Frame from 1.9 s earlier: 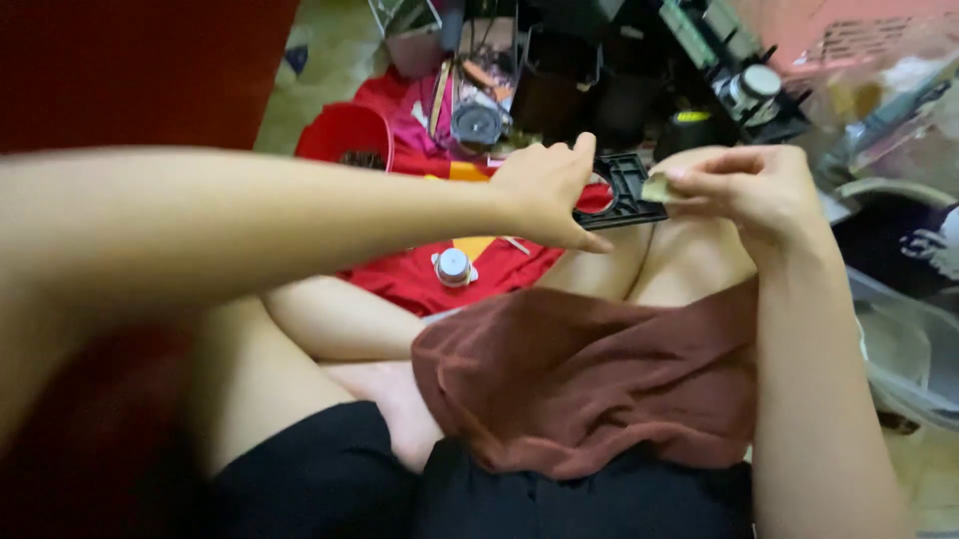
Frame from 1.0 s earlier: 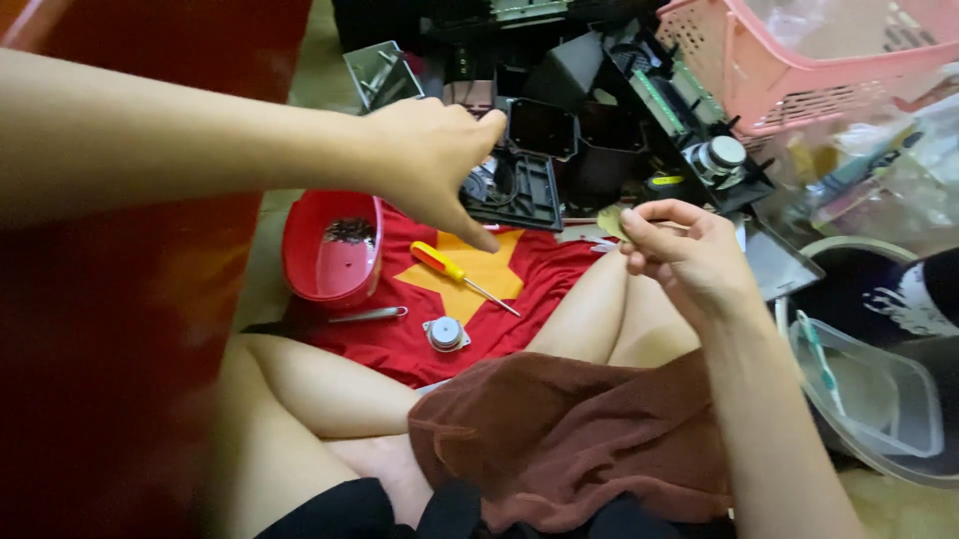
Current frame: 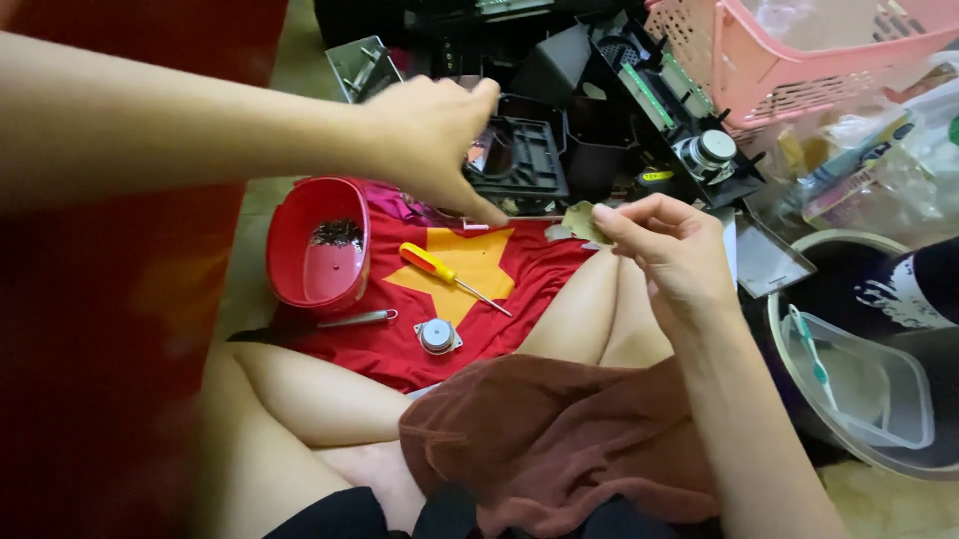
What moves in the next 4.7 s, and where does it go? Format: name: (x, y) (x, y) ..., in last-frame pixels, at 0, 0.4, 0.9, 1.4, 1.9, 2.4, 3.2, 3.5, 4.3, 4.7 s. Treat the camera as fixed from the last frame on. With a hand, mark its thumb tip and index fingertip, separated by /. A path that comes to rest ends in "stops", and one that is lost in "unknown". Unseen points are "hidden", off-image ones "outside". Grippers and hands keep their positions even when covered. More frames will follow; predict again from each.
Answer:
black plastic speaker faceplate with round hole: (512, 157) (532, 183) (514, 136) (559, 234) (551, 255) (558, 257) (505, 362) (516, 374) stops
small olive-beige sandpaper scrap: (586, 222) (550, 249) (577, 221) (588, 203) (598, 210) (627, 229) (541, 324) (524, 350) (518, 356) (539, 336)
left hand: (495, 225)/(465, 116) (511, 254)/(478, 146) (509, 195)/(462, 122) (573, 169)/(539, 269) (571, 200)/(554, 280) (585, 218)/(535, 287) (549, 416)/(474, 354) (554, 432)/(478, 359) (544, 426)/(476, 362) (536, 428)/(475, 362)
right hand: (609, 222)/(614, 221) (572, 237)/(582, 245) (603, 216)/(608, 224) (601, 199)/(615, 201) (593, 230)/(601, 232) (638, 228)/(659, 232) (540, 320)/(554, 315) (519, 337)/(532, 337) (523, 337)/(536, 338) (523, 332)/(540, 335)

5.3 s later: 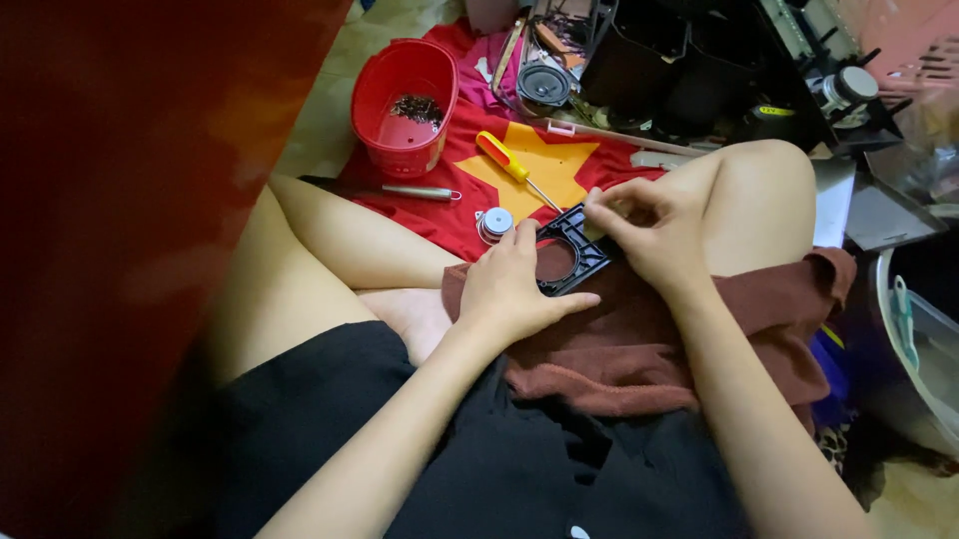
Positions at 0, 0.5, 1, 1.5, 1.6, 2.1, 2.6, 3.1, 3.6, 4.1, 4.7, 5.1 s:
black plastic speaker faceplate with round hole: (568, 252) (603, 230) (721, 157) (595, 37) (587, 25) (651, 54) (650, 53) (649, 71) (658, 110) (649, 144) (630, 132) (593, 99)
small olive-beige sandpaper scrap: (593, 226) (639, 210) (790, 136) (716, 98) (713, 100) (695, 25) (691, 24) (696, 52) (708, 95) (688, 130) (658, 148) (636, 110)
left hand: (587, 302)/(536, 233) (627, 278)/(570, 217) (695, 207)/(692, 110) (561, 98)/outside (558, 84)/outside outside/(632, 105) outside/(632, 103) outside/(622, 118) (630, 157)/(631, 83) (633, 98)/(621, 118) (622, 97)/(618, 110) (581, 64)/(577, 72)
right hand: (585, 200)/(599, 196) (635, 181)/(641, 184) (811, 132)/(808, 125) (734, 93)/(741, 104) (730, 95)/(739, 105) (698, 21)/(730, 18) (686, 21)/(718, 17) (707, 46)/(735, 46) (736, 79)/(747, 97) (697, 114)/(718, 118) (666, 144)/(687, 138) (647, 105)/(666, 99)

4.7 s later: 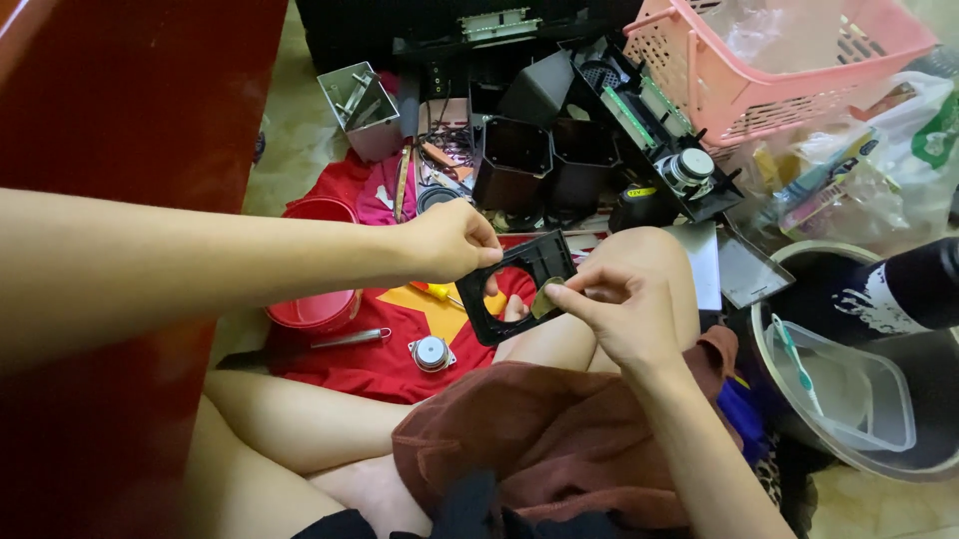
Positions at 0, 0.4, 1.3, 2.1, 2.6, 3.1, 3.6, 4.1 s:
black plastic speaker faceplate with round hole: (518, 287) (478, 275) (504, 270) (460, 233) (514, 266) (460, 279) (504, 263) (508, 265)
small olive-beige sandpaper scrap: (545, 298) (515, 285) (556, 254) (552, 252) (516, 258) (464, 260) (492, 243) (529, 229)
left hand: (502, 263)/(504, 268) (458, 253)/(457, 253) (477, 250)/(477, 254) (439, 210)/(437, 216) (497, 252)/(497, 253) (447, 252)/(447, 251) (488, 241)/(489, 240) (493, 250)/(491, 250)
right hand: (550, 295)/(567, 284) (522, 281)/(537, 270) (564, 256)/(576, 256) (555, 256)/(573, 247) (521, 266)/(537, 252) (470, 264)/(490, 255) (496, 242)/(518, 237) (530, 231)/(554, 228)

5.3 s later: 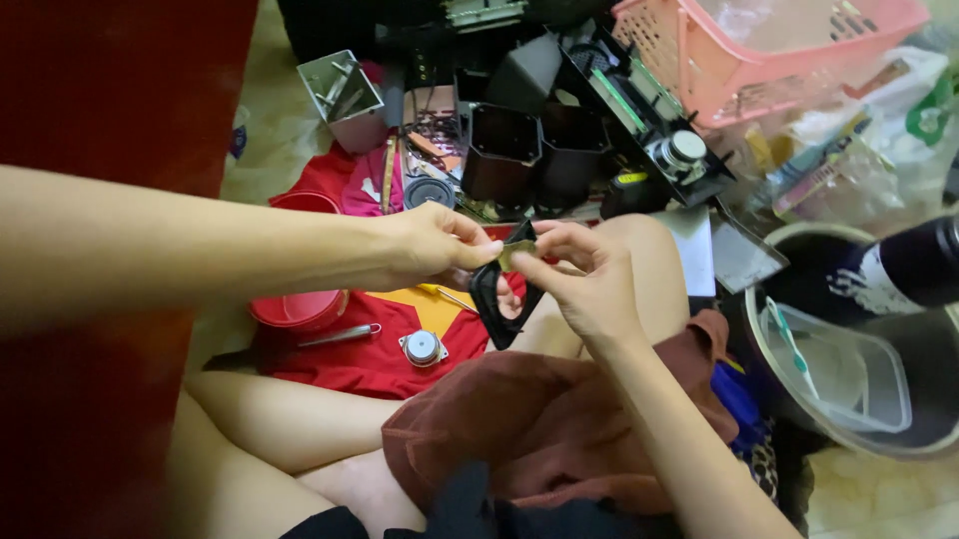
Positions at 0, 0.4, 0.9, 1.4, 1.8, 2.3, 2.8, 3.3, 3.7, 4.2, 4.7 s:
black plastic speaker faceplate with round hole: (508, 284) (548, 327) (571, 352) (497, 412) (401, 381) (419, 414) (402, 391) (414, 403) (410, 405) (409, 402) (439, 420)
small olive-beige sandpaper scrap: (514, 255) (558, 294) (604, 320) (500, 366) (450, 413) (444, 389) (418, 429) (435, 406) (441, 408) (453, 402) (472, 378)
left hand: (494, 249)/(493, 261) (545, 281)/(538, 298) (584, 280)/(568, 339) (446, 383)/(461, 403) (342, 393)/(377, 390) (358, 390)/(396, 411) (339, 382)/(372, 403) (352, 387)/(383, 409) (348, 391)/(385, 407) (346, 384)/(376, 408) (390, 390)/(411, 404)
right hand: (512, 261)/(533, 255) (547, 298)/(568, 293) (604, 325)/(624, 320) (506, 370)/(522, 353) (454, 417)/(462, 406) (449, 388)/(467, 411) (428, 423)/(449, 444) (441, 395)/(456, 420) (446, 402)/(449, 424) (452, 396)/(453, 420) (465, 378)/(476, 410)

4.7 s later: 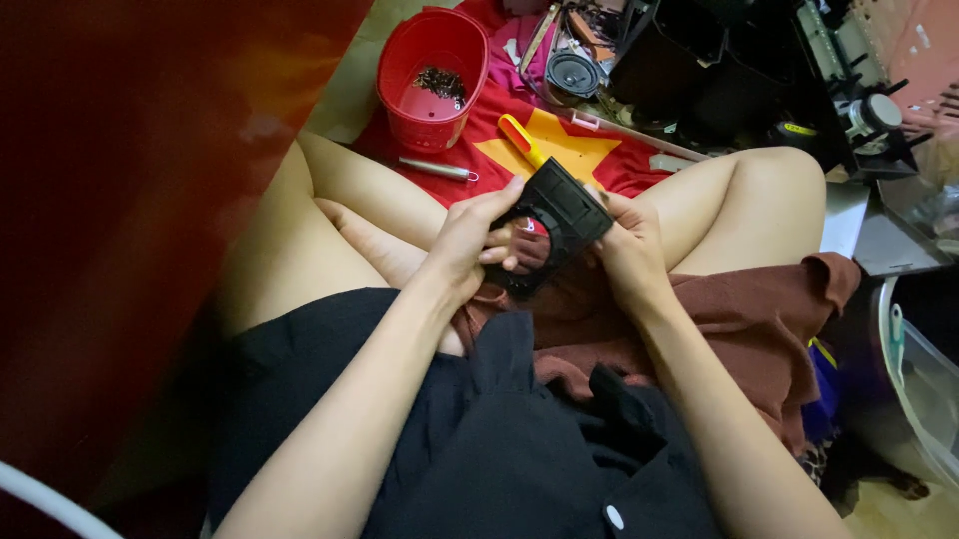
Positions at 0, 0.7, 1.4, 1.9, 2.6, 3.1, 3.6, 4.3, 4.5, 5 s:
black plastic speaker faceplate with round hole: (544, 226) (521, 249) (463, 244) (453, 247) (512, 210) (516, 207) (533, 223) (542, 240) stops
small olive-beige sandpaper scrap: (596, 195) (581, 198) (566, 201) (489, 264) (539, 219) (566, 213) (594, 196) (528, 225) (517, 239) (531, 230)
left hand: (515, 171)/(521, 205) (496, 165)/(506, 220) (434, 165)/(487, 214) (407, 160)/(495, 187) (456, 146)/(524, 163) (490, 169)/(543, 154) (495, 174)/(547, 169) (488, 181)/(547, 201) (482, 181)/(549, 201) (480, 175)/(543, 204)
right hand: (587, 195)/(585, 228) (530, 302)/(565, 314) (576, 195)/(574, 228) (496, 267)/(524, 296) (539, 211)/(552, 247) (552, 210)/(553, 246) (611, 183)/(599, 209) (525, 228)/(535, 228) (515, 231)/(530, 228) (529, 220)/(551, 227)

